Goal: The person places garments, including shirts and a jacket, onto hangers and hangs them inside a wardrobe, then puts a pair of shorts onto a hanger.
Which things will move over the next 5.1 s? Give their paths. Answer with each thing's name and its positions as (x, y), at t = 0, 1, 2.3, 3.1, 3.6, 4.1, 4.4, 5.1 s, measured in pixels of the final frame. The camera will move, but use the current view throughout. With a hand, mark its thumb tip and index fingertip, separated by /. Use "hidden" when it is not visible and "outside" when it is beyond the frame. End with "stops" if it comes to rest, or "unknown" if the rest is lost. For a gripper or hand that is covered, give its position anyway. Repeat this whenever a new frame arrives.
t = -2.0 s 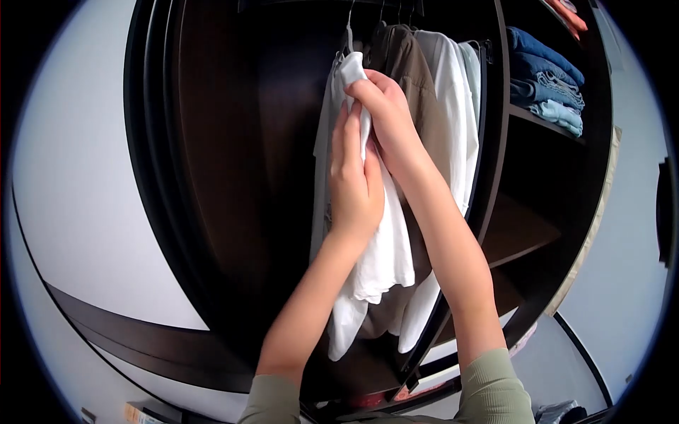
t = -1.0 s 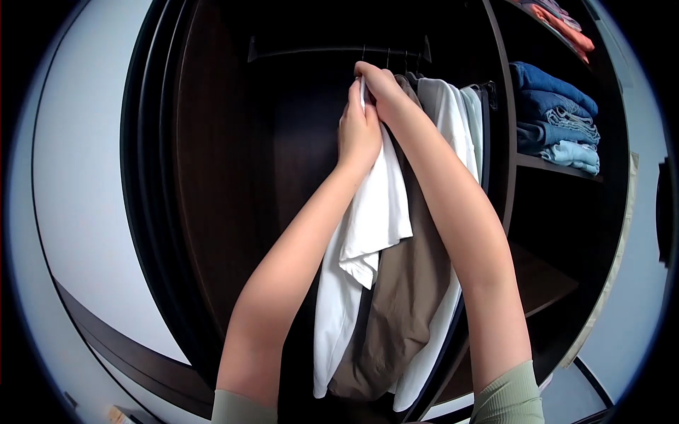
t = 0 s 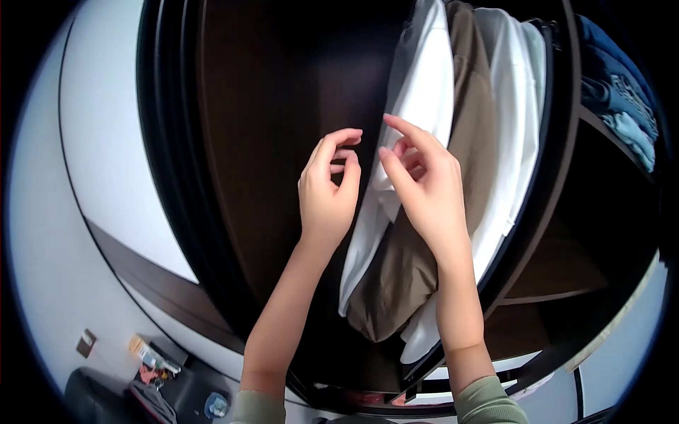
gray clothes hanger: hidden hidden hidden (152, 396) (152, 396) (143, 391) (138, 384) (111, 393)
left hand: (354, 155)/(358, 135) (148, 371)/(145, 359) (149, 414)/(150, 412) outside (171, 423)/(165, 423) (163, 419)/(159, 418) (156, 415)/(153, 413) outside
right hand: (389, 154)/(391, 126) (175, 376)/(165, 373) (154, 404)/(155, 406) (161, 400)/(163, 396) (156, 398)/(159, 392) (141, 386)/(142, 386) (137, 377)/(138, 377) (119, 398)/(118, 396)

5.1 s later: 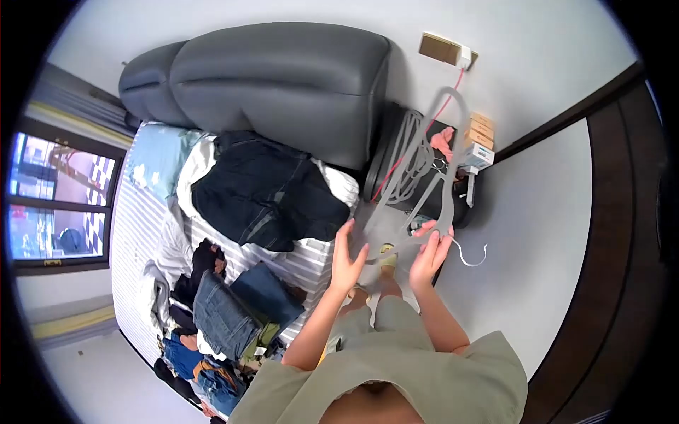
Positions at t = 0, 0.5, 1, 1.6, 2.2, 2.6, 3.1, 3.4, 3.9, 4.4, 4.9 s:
gray clothes hanger: (424, 180) (287, 294) (270, 294) (275, 204) (283, 191) (301, 201) (272, 191) (274, 189) (266, 205) (253, 252) (294, 300)
dark denim shorts: (249, 191) (249, 191) (249, 191) (249, 191) (245, 191) (250, 198) (246, 199) (246, 198) (228, 206) (227, 245) (238, 286)
left hand: (366, 246)/(352, 221) (272, 305)/(261, 288) (249, 305)/(247, 298) (246, 222)/(234, 214) (255, 206)/(247, 204) (254, 233)/(253, 228) (239, 210)/(237, 210) (225, 196)/(217, 186) (222, 200)/(213, 184) (217, 241)/(212, 231) (213, 276)/(201, 269)
right hand: (434, 233)/(434, 221) (283, 295)/(288, 291) (244, 286)/(262, 281) (251, 189)/(255, 185) (260, 173)/(263, 170) (274, 202)/(278, 200) (247, 165)/(253, 148) (252, 161)/(259, 154) (240, 192)/(239, 183) (224, 230)/(222, 221) (261, 278)/(261, 274)

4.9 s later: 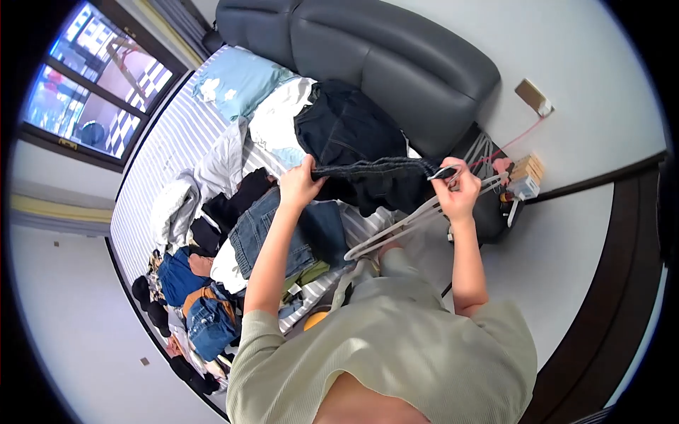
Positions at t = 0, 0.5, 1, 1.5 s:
gray clothes hanger: (422, 215) (473, 250) (514, 273) (529, 248)
dark denim shorts: (377, 185) (455, 219) (508, 241) (537, 246)
left hand: (320, 180)/(312, 168) (380, 201)/(378, 194) (438, 217)/(460, 186) (534, 224)/(554, 185)
right hand: (434, 173)/(444, 166) (534, 201)/(545, 198) (561, 235)/(569, 233) (571, 247)/(554, 240)

